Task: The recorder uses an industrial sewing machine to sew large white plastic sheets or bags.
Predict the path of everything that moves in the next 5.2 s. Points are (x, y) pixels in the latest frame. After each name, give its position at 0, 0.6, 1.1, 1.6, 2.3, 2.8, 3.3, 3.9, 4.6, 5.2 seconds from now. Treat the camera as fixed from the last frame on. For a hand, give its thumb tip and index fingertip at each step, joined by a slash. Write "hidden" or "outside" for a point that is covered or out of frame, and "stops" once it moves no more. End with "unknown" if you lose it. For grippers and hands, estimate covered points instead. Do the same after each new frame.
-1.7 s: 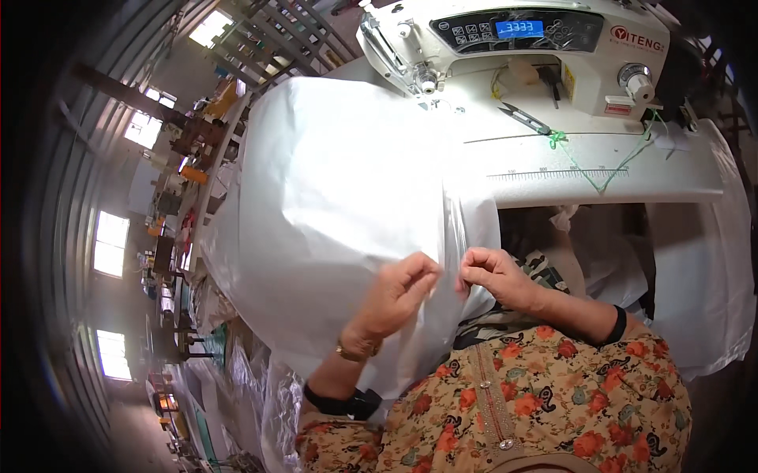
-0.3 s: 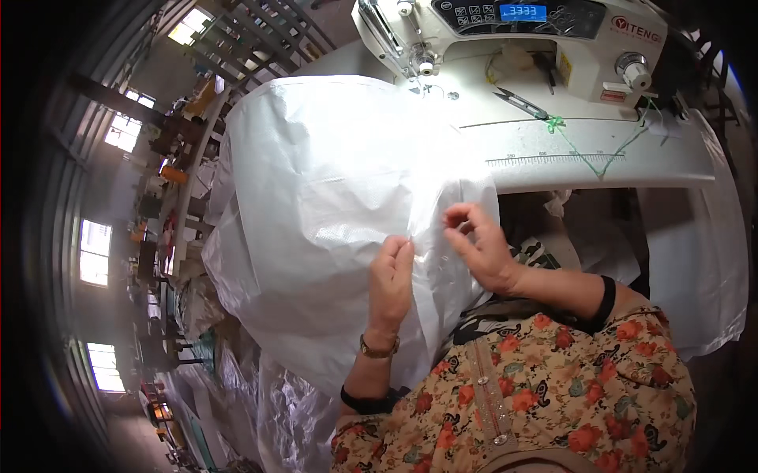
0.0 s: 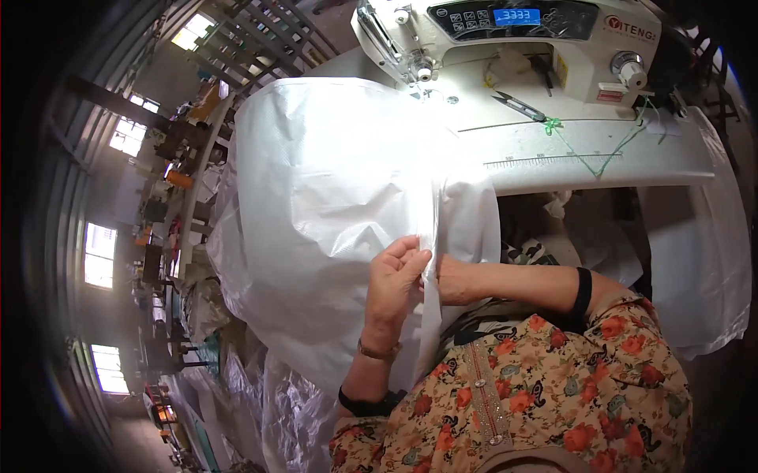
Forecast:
large white woven plastic bag with clear liner: (349, 219) (343, 224) (334, 227) (336, 229) (314, 213) (312, 242) (341, 239) (349, 241) (346, 237) (337, 235)
left hand: (425, 251)/(428, 251) (434, 250)/(438, 251) (447, 250)/(446, 255) (442, 257)/(439, 262) (407, 265)/(404, 264) (425, 258)/(424, 258) (450, 253)/(449, 255) (469, 252)/(468, 253) stops
right hand: (425, 292)/(425, 291) (483, 239)/(479, 241) (450, 304)/(463, 298) (453, 317)/(458, 308) (372, 310)/(364, 302) (432, 107)/(442, 109) (434, 99)/(456, 95) (446, 102)/(447, 100) (433, 110)/(436, 110) (442, 135)/(447, 134)

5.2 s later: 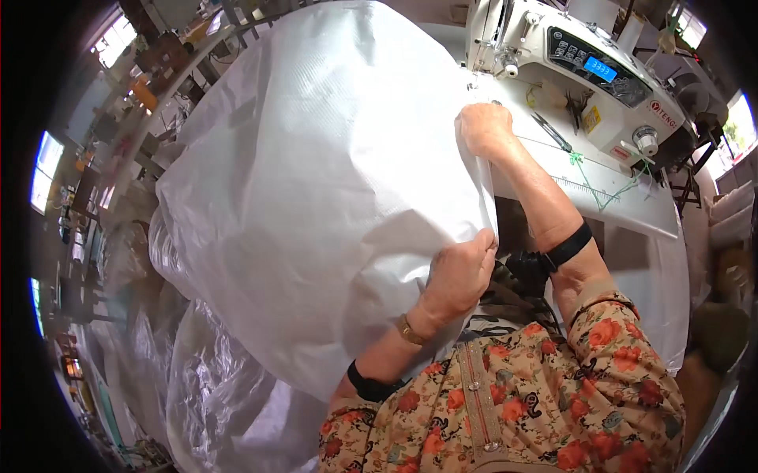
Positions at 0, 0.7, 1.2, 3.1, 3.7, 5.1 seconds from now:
large white woven plastic bag with clear liner: (332, 195) (335, 189) (337, 191) (332, 195) (328, 190) (335, 178)
left hand: (494, 249)/(486, 250) (492, 242)/(486, 243) (491, 239)/(485, 240) (489, 233)/(482, 234) (491, 244)/(482, 246) (378, 297)/(382, 290)
right hand: (469, 131)/(471, 132) (469, 132)/(469, 131) (469, 127)/(469, 129) (475, 123)/(476, 118) (475, 153)/(476, 151) (426, 271)/(424, 255)

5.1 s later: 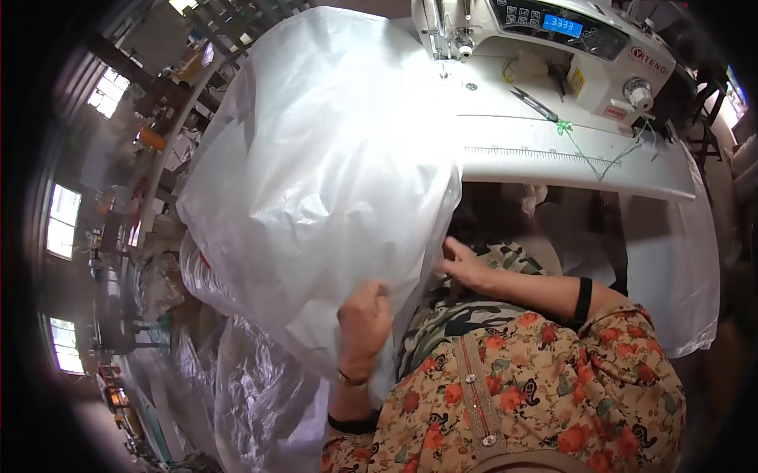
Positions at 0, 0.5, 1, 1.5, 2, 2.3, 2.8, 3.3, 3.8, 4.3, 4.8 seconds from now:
large white woven plastic bag with clear liner: (329, 189) (330, 203) (333, 215) (332, 230) (336, 224) (333, 202) (326, 213) (338, 222) (338, 238) (339, 236) (320, 194)
left hand: (381, 294)/(383, 288) (334, 282)/(338, 274) (294, 256)/(301, 245) (416, 318)/(415, 316) (385, 308)/(385, 314) (331, 291)/(332, 290) (354, 301)/(354, 302) (338, 291)/(339, 294) (440, 322)/(441, 317) (436, 314)/(438, 311) (363, 309)/(361, 309)
right hand: (433, 263)/(431, 247) (411, 298)/(410, 281) (420, 340)/(412, 348) (418, 369)/(434, 365) (413, 366)/(425, 354) (355, 289)/(354, 286) (421, 242)/(432, 253) (466, 298)/(454, 302) (448, 354)/(454, 345) (447, 353)/(446, 345) (328, 317)/(316, 301)

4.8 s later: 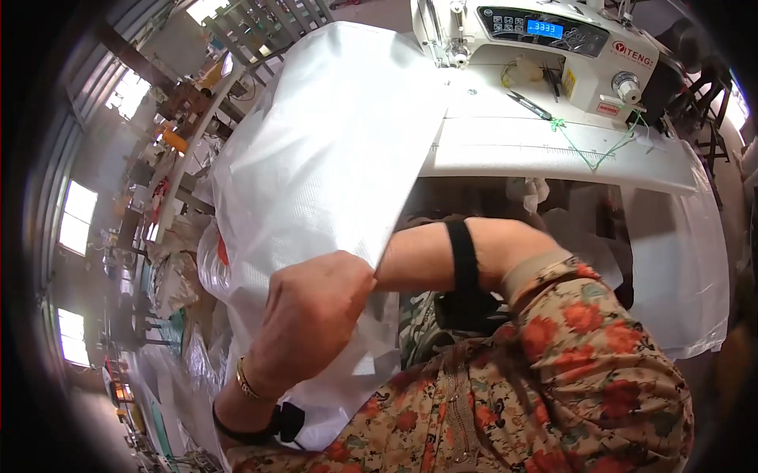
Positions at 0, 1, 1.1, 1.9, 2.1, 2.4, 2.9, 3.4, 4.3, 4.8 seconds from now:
large white woven plastic bag with clear liner: (326, 189) (343, 206) (345, 207) (338, 184) (338, 176) (335, 180) (333, 169) (330, 168) (342, 169) (340, 183)
left hand: (355, 289)/(353, 288) (472, 323)/(471, 317) (472, 322)/(472, 316) (472, 293)/(468, 291) (469, 266)/(466, 263) (471, 254)/(466, 254) (467, 237)/(459, 242) (460, 206)/(454, 208) (393, 233)/(378, 218) (432, 281)/(413, 255)
right hand: (330, 309)/(321, 294) (451, 105)/(455, 103) (452, 108)/(454, 105) (457, 139)/(456, 140) (450, 121)/(451, 120) (458, 123)/(457, 117) (457, 143)/(456, 141) (453, 115)/(457, 106) (432, 269)/(432, 278) (450, 220)/(443, 228)

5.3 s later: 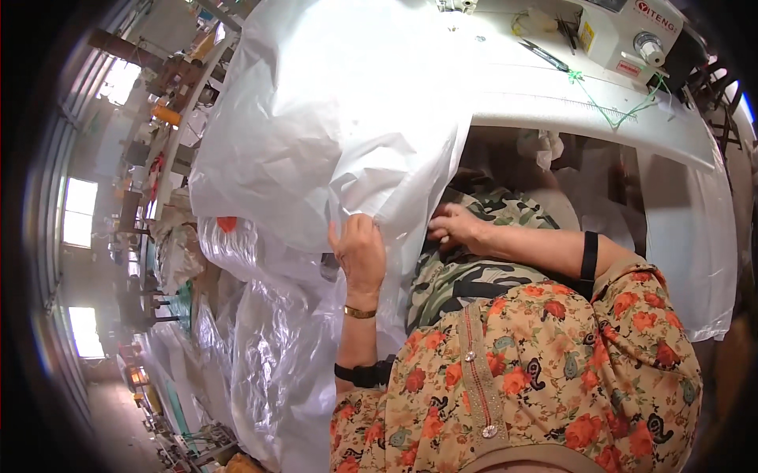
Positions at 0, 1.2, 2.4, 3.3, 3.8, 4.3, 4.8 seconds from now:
large white woven plastic bag with clear liner: (338, 142) (352, 171) (353, 184) (362, 150) (353, 171) (346, 174) (354, 176)
left hand: (374, 228)/(372, 224) (421, 268)/(422, 272) (421, 285)/(426, 274) (434, 270)/(429, 270) (472, 271)/(465, 274) (461, 277)/(460, 276) (440, 275)/(437, 280)
right hand: (427, 225)/(423, 219) (490, 229)/(494, 222) (448, 294)/(431, 282) (542, 196)/(545, 190) (492, 298)/(483, 288) (470, 310)/(474, 296) (478, 286)/(485, 271)

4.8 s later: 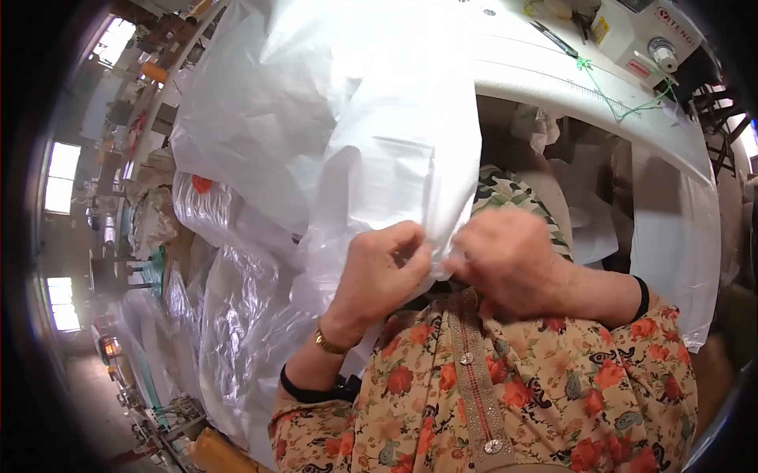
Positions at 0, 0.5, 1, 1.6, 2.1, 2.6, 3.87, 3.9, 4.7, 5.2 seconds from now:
large white woven plastic bag with clear liner: (338, 130) (308, 96) (314, 101) (319, 109) (321, 110) (321, 105) (324, 64) (324, 65) (325, 67) (318, 61)
left hand: (422, 247)/(417, 252) (387, 234)/(391, 219) (438, 263)/(437, 254) (468, 257)/(468, 253) (469, 256)/(468, 254) (470, 261)/(471, 255) (457, 225)/(457, 221) (457, 219)/(456, 215) (464, 185)/(460, 184) (465, 130)/(460, 131)
right hand: (462, 262)/(471, 247) (328, 238)/(318, 221) (474, 86)/(475, 100) (470, 19)/(479, 19) (470, 25)/(472, 26) (476, 39)/(478, 37) (458, 56)/(459, 56) (456, 53)/(458, 54) (461, 62)/(466, 60) (459, 38)/(459, 31)

